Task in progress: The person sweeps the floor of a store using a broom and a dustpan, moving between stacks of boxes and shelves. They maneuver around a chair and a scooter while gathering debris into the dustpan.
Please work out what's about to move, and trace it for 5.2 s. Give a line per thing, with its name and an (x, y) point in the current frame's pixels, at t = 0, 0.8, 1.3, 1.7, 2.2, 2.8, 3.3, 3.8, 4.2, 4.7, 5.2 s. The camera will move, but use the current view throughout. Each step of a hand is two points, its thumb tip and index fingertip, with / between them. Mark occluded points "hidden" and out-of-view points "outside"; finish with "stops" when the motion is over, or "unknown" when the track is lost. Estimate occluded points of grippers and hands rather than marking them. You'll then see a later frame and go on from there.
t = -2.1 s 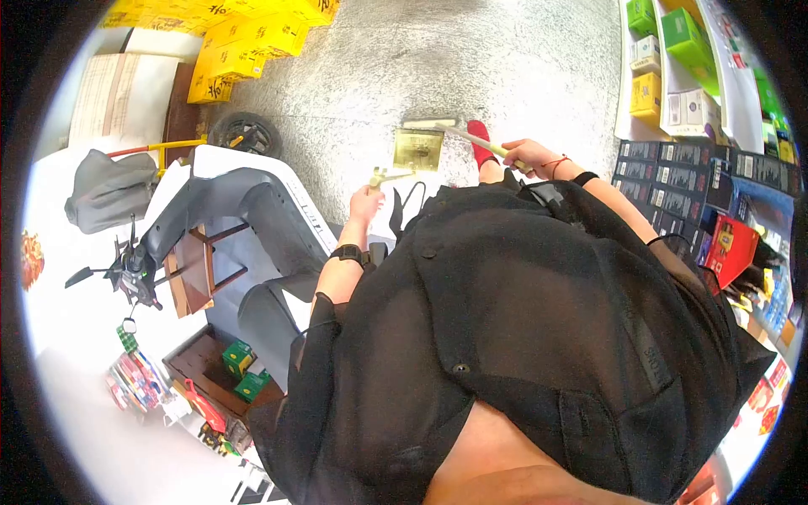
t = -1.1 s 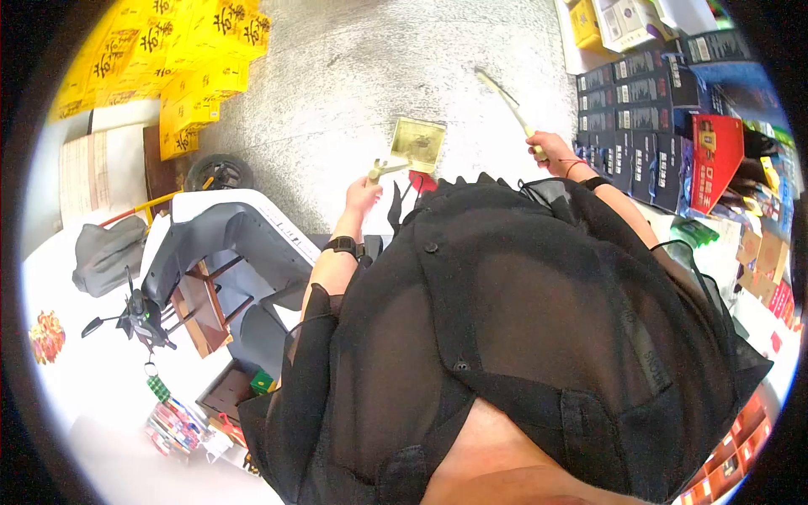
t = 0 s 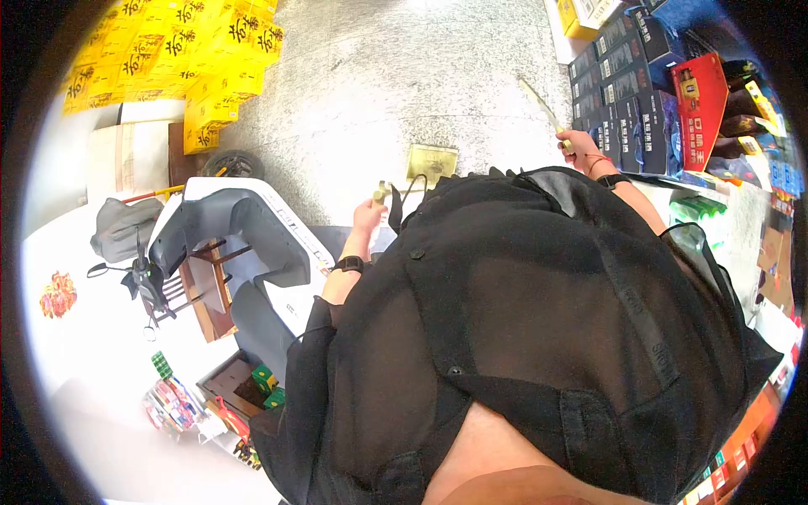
pale green broom: (547, 110) (469, 223) (542, 229) (521, 261) (568, 275) (584, 290) (566, 341) (583, 354) (580, 385) (647, 367) (659, 376)
pale green long-handled dustpan: (431, 164) (420, 228) (434, 249) (459, 268) (494, 272) (533, 305) (522, 339) (527, 371) (545, 371) (581, 357) (631, 362)
left hand: (384, 207)/(383, 203) (385, 265)/(385, 260) (392, 279)/(393, 275) (418, 296)/(419, 291) (459, 306)/(458, 301) (488, 339)/(490, 335) (493, 370)/(491, 365) (500, 396)/(496, 390) (514, 392)/(511, 386) (551, 382)/(547, 375) (605, 379)/(603, 375)
right hand: (557, 134)/(560, 137) (528, 256)/(524, 240) (545, 254)/(546, 256) (552, 300)/(550, 295) (606, 307)/(601, 290) (604, 313)/(601, 306) (606, 357)/(600, 343) (592, 371)/(592, 369) (606, 398)/(603, 384) (653, 388)/(652, 378) (664, 391)/(663, 391)

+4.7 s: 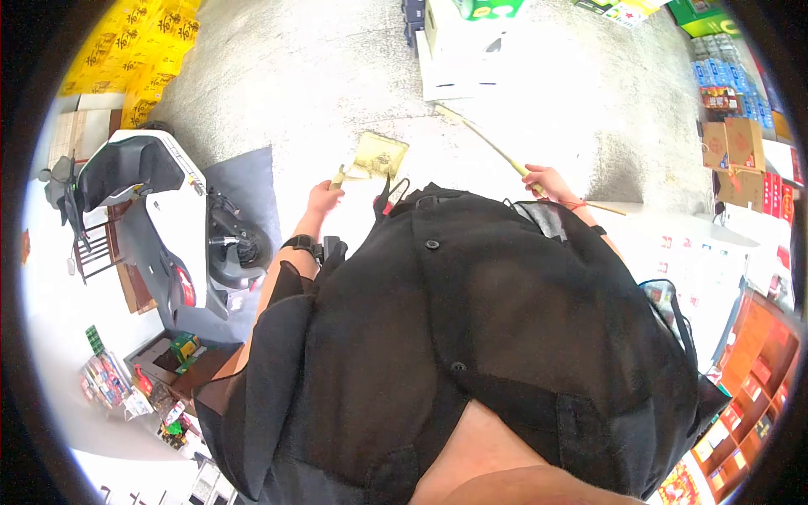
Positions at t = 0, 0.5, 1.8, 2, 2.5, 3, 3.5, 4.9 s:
pale green broom: (487, 141) (528, 161) (611, 119) (626, 104) (645, 102) (665, 95) (689, 88) (694, 71)
pale green long-handled dustpan: (379, 155) (469, 154) (558, 97) (564, 86) (591, 80) (618, 74) (629, 67) (658, 46)
left hand: (340, 192)/(338, 189) (423, 175)/(422, 174) (538, 109)/(529, 107) (546, 101)/(536, 99) (576, 87)/(567, 84) (606, 78)/(599, 77) (617, 67)/(611, 67) (650, 43)/(646, 42)
right hand: (526, 178)/(521, 171) (563, 196)/(562, 198) (648, 158)/(639, 153) (661, 144)/(651, 141) (660, 131)/(656, 129) (697, 130)/(686, 125) (697, 111)/(696, 112) (708, 95)/(707, 96)

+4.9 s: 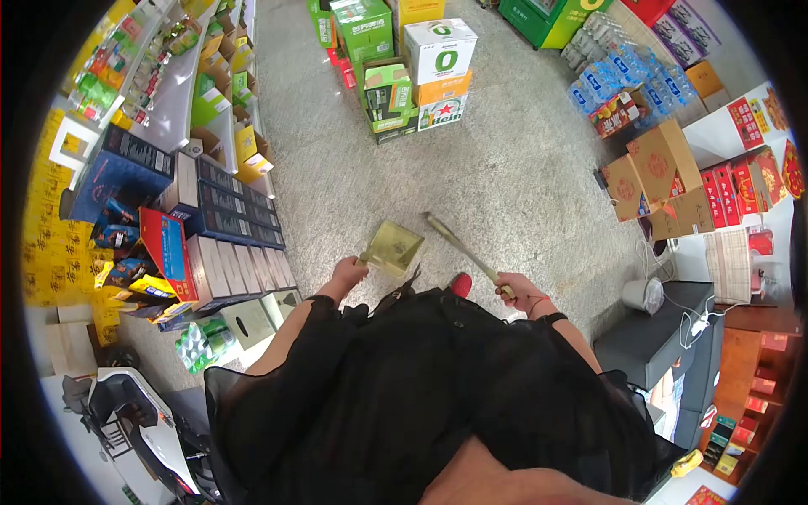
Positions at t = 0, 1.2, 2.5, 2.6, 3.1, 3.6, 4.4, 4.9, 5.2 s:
pale green broom: (463, 249) (545, 187) (601, 133) (609, 133) (618, 123) (614, 106) (623, 92) (622, 74) (619, 66)
pale green long-handled dustpan: (393, 249) (488, 176) (553, 120) (558, 120) (575, 108) (567, 90) (582, 81) (586, 74) (583, 63)
left hand: (364, 271)/(363, 269) (467, 189)/(462, 190) (538, 124)/(534, 125) (540, 123)/(537, 124) (563, 109)/(558, 111) (556, 91)/(551, 92) (571, 81)/(568, 82) (578, 73)/(574, 75) (577, 64)/(574, 67)
right hand: (498, 280)/(499, 281) (580, 216)/(573, 215) (635, 156)/(625, 156) (641, 157)/(632, 157) (635, 143)/(629, 145) (643, 123)/(636, 126) (641, 110)/(638, 110) (646, 87)/(639, 89) (631, 77)/(629, 78)

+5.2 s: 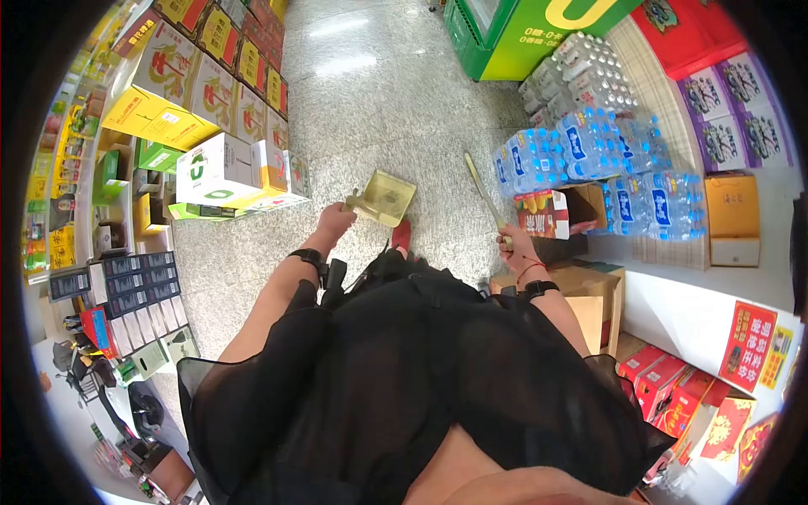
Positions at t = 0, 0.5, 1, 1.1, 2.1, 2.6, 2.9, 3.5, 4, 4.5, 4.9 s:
pale green broom: (487, 198) (440, 158) (499, 105) (503, 97) (553, 71) (544, 74) (542, 63) (512, 44) (448, 8) (400, 11) outside
pale green long-handled dustpan: (386, 198) (374, 153) (411, 124) (419, 120) (480, 76) (488, 76) (488, 65) (464, 49) (416, 33) (363, 40) (346, 40)
left hand: (352, 215)/(352, 215) (354, 174)/(353, 173) (371, 141)/(370, 143) (378, 137)/(377, 138) (447, 86)/(445, 87) (459, 80)/(455, 82) (463, 70)/(459, 73) (441, 53)/(435, 56) (394, 43)/(391, 47) (352, 55)/(349, 59) (334, 59)/(333, 63)
right hand: (503, 229)/(501, 227) (489, 179)/(484, 179) (518, 129)/(518, 130) (520, 123)/(521, 124) (562, 90)/(563, 92) (570, 93)/(568, 95) (577, 84)/(570, 86) (535, 62)/(533, 63) (484, 16)/(481, 21) (436, 9)/(435, 12) outside

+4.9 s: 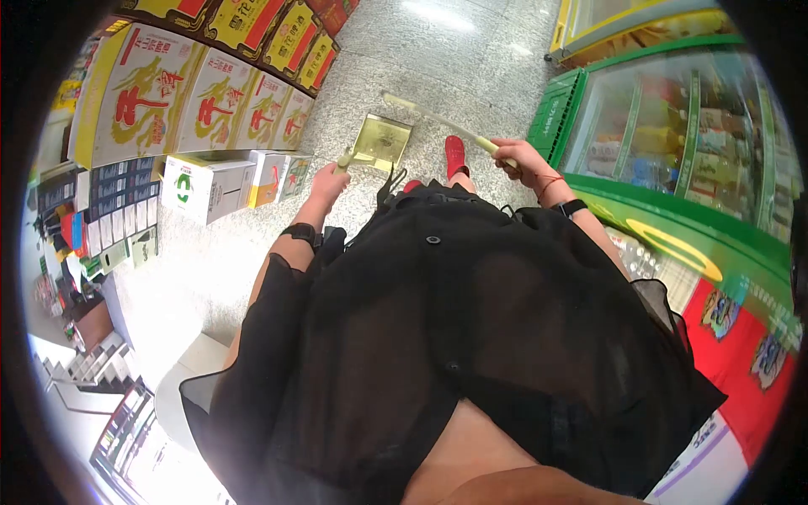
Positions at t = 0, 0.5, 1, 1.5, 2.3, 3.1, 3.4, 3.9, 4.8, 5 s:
pale green broom: (442, 121) (431, 72) (419, 23) (382, 21) outside outside outside outside outside outside
pale green long-handled dustpan: (380, 143) (384, 115) (385, 97) (357, 69) (343, 37) (362, 3) outside outside outside outside
left hand: (347, 178)/(347, 175) (353, 169)/(351, 169) (355, 153)/(352, 154) (334, 121)/(330, 122) (312, 82)/(311, 86) (340, 35)/(336, 39) (353, 12)/(350, 17) outside outside outside
right hand: (496, 157)/(487, 147) (475, 93)/(467, 91) (470, 33)/(463, 35) (430, 32)/(429, 33) outside outside outside outside outside outside

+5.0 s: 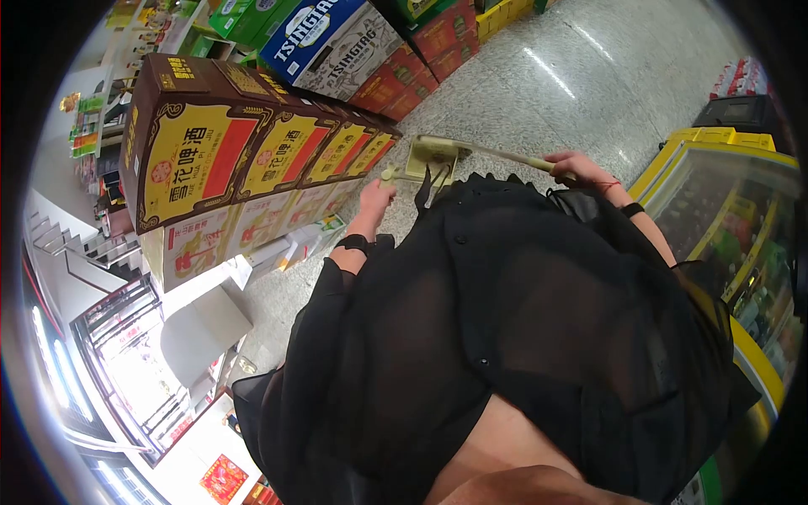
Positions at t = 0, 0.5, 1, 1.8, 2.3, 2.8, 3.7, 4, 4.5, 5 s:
pale green broom: (482, 149) (527, 88) (470, 105) (538, 70) (576, 60) (638, 69) (657, 120) (657, 149) (616, 93) (672, 124)
pale green long-handled dustpan: (431, 162) (434, 135) (425, 112) (463, 84) (512, 62) (546, 61) (571, 57) (570, 61) (579, 64) (585, 60)
left hand: (393, 191)/(390, 190) (391, 169)/(391, 169) (387, 139)/(387, 137) (409, 108)/(411, 104) (459, 77)/(460, 74) (500, 66)/(500, 63) (520, 47)/(522, 47) (520, 44)/(523, 44) (544, 44)/(545, 45) (544, 38)/(544, 39)
right hand: (552, 170)/(542, 162) (540, 124)/(540, 123) (533, 133)/(526, 130) (568, 110)/(563, 106) (646, 107)/(634, 102) (644, 96)/(644, 98) (667, 168)/(663, 166) (651, 164)/(651, 166) (636, 151)/(630, 145) (668, 150)/(668, 151)

